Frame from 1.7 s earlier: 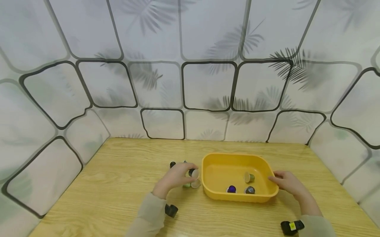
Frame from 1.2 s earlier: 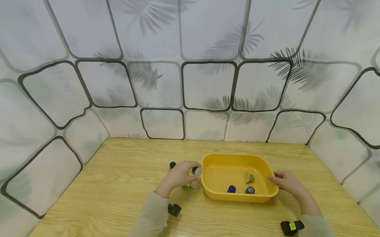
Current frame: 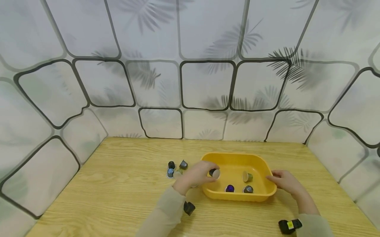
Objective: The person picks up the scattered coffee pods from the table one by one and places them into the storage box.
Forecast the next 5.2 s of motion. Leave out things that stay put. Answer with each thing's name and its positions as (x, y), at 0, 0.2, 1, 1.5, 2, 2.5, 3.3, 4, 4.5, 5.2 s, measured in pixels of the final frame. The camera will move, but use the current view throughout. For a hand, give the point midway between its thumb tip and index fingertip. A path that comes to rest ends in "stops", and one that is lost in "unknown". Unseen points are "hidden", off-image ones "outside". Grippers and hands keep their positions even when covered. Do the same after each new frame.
dark blue-gray coffee pod: (214, 173) (216, 174) (217, 178) (218, 180) (218, 183) (218, 185) (218, 185) (218, 185) hidden hidden
left hand: (218, 175) (219, 175) (220, 179) (220, 182) stops

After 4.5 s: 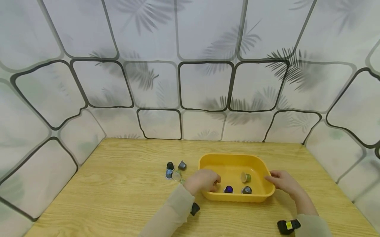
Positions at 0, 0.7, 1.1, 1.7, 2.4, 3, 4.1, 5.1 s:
left hand: (218, 186) (219, 185) (221, 180) (216, 177) (194, 173) (193, 175) (195, 177) (195, 180)

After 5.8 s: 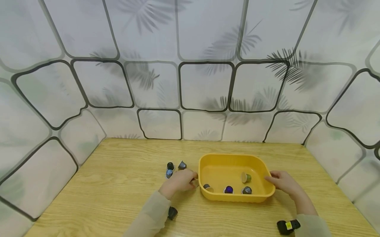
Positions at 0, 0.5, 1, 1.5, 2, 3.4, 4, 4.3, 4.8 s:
red coffee pod: (194, 182) (193, 183) (191, 175) (188, 169) (190, 166) (216, 166) (222, 160) (225, 157) (229, 147)
left hand: (193, 183) (194, 183) (194, 176) (190, 168) (192, 167) (217, 167) (223, 161) (227, 157) (231, 148)

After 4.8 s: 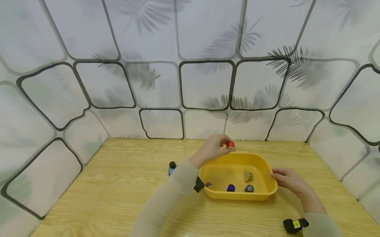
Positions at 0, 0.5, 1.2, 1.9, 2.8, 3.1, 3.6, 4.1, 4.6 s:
red coffee pod: (230, 145) (237, 141) (241, 159) (240, 167) (239, 171) stops
left hand: (232, 147) (238, 142) (242, 162) (239, 167) (238, 170) (238, 169) (236, 168) (240, 168) (241, 160)

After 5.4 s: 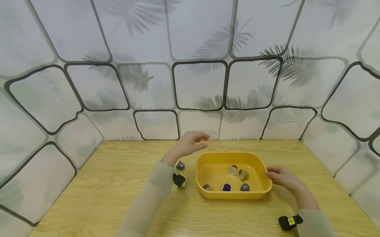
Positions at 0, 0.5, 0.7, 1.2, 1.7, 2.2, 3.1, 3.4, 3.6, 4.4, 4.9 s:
left hand: (209, 142) (189, 151) (187, 155) (185, 163) (186, 166) (185, 173) (184, 178) (183, 179) (183, 180) (182, 183) (181, 184)

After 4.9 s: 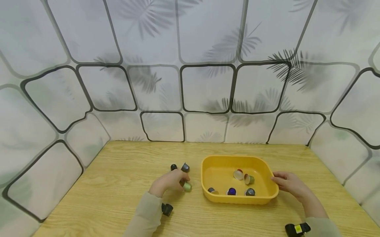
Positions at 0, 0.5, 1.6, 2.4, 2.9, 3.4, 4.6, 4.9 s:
light green coffee pod: (187, 187) (187, 187) (188, 178) (191, 169) (200, 167) (210, 167) (221, 178) (222, 181)
left hand: (186, 186) (187, 185) (187, 177) (190, 169) (200, 167) (209, 167) (220, 178) (222, 181)

